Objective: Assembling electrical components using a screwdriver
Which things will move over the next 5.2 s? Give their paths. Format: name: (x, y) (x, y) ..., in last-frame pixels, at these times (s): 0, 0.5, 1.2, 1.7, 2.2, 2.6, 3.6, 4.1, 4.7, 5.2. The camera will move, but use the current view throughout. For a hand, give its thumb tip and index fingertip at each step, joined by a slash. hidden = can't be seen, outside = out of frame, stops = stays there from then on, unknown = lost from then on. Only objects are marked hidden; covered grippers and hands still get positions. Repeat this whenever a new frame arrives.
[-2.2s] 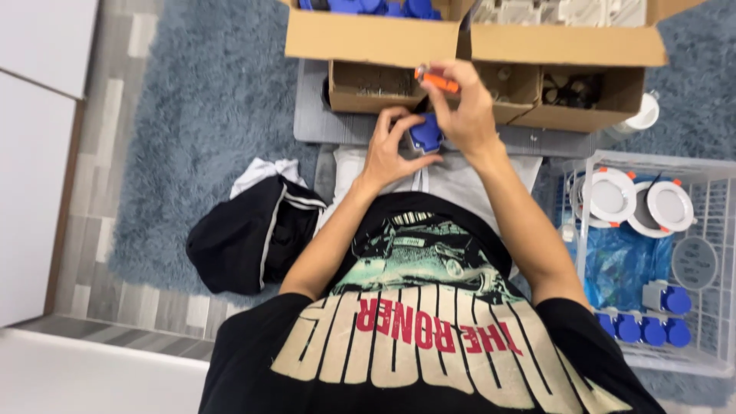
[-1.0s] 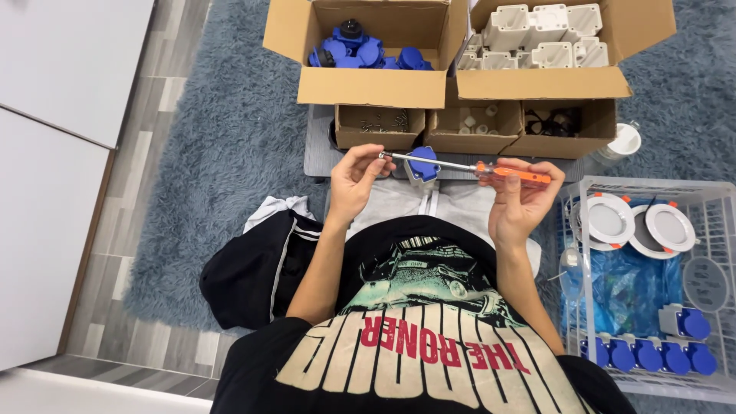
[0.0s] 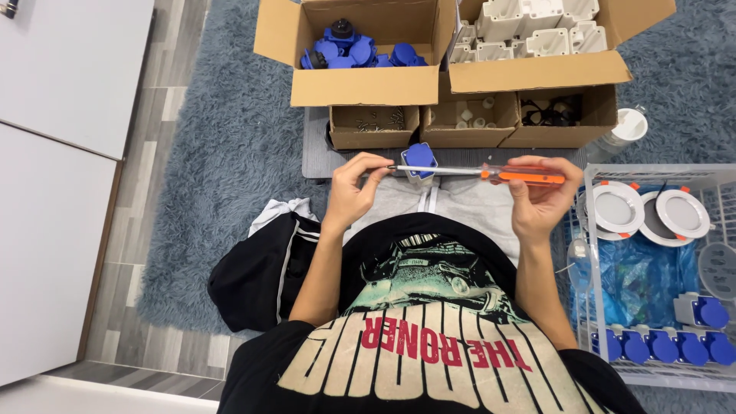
orange-handled screwdriver: (483, 173) (527, 158) (465, 122) (449, 113) (440, 132) (448, 125) (444, 130) (442, 128) (447, 125) (439, 136)
small metal screw: (390, 168) (432, 178) (429, 160) (428, 165) (427, 165) (427, 168) (423, 165) stops
left hand: (387, 168)/(392, 164) (423, 192)/(419, 164) (431, 183)/(416, 150) stops
right hand: (512, 175)/(549, 162) (567, 140)/(629, 116) (477, 111)/(493, 89) (428, 111)/(445, 64) (450, 139)/(430, 88) (412, 125)/(459, 118) (461, 133)/(430, 75) (409, 126)/(427, 84) (421, 123)/(437, 90) (445, 149)/(428, 100)

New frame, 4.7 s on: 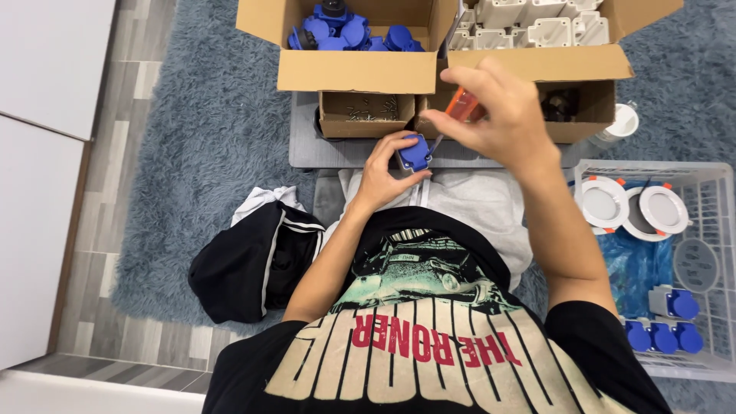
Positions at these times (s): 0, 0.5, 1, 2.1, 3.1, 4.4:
orange-handled screwdriver: (455, 113) (449, 124) (443, 120) (444, 128) (447, 112) (428, 234)
right hand: (428, 109)/(447, 74) (453, 138)/(439, 85) (433, 126)/(429, 86) (452, 140)/(434, 101) (424, 104)/(447, 59) (420, 214)/(414, 191)

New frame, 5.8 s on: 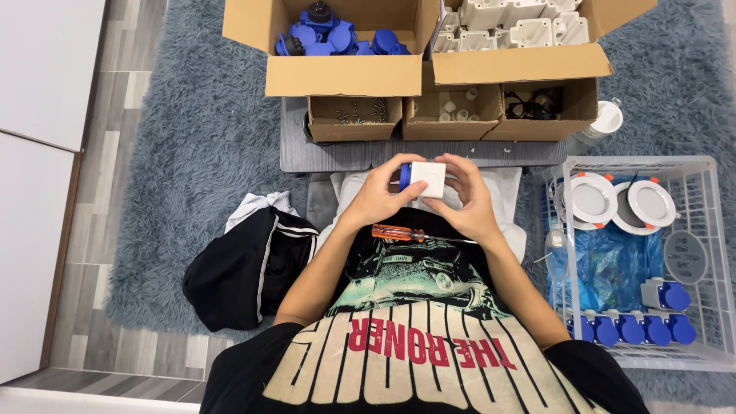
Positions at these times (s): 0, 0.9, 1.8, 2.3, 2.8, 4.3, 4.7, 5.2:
left hand: (422, 184)/(422, 158) (419, 190)/(416, 150) (421, 205)/(417, 154) (421, 207)/(418, 156) (418, 190)/(419, 156) (411, 183)/(415, 160) (422, 200)/(415, 153) (423, 204)/(422, 164)
right hand: (421, 202)/(445, 155) (428, 197)/(441, 150) (439, 184)/(441, 151) (442, 180)/(438, 153) (442, 185)/(440, 152) (427, 204)/(436, 163) (431, 191)/(437, 154) (432, 192)/(434, 157)

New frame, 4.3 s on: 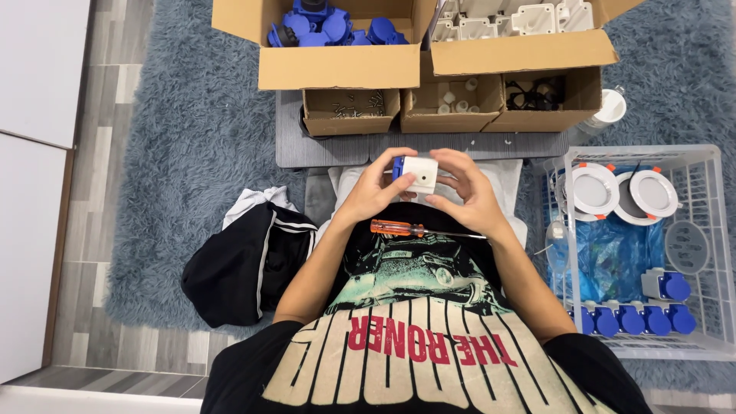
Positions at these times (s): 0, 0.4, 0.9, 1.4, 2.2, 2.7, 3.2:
white socket box with blue cover: (415, 174) (419, 170) (421, 174) (422, 177) (422, 172) (434, 178) (477, 181)
left hand: (410, 177)/(414, 153) (422, 194)/(414, 145) (423, 198)/(422, 157) (418, 193)/(417, 158) (421, 198)/(416, 148) (438, 194)/(438, 164) (458, 214)/(464, 190)
right hand: (427, 198)/(436, 156) (431, 184)/(437, 147) (432, 186)/(434, 150) (432, 188)/(436, 147) (432, 189)/(446, 147) (435, 188)/(439, 161) (480, 191)/(487, 159)

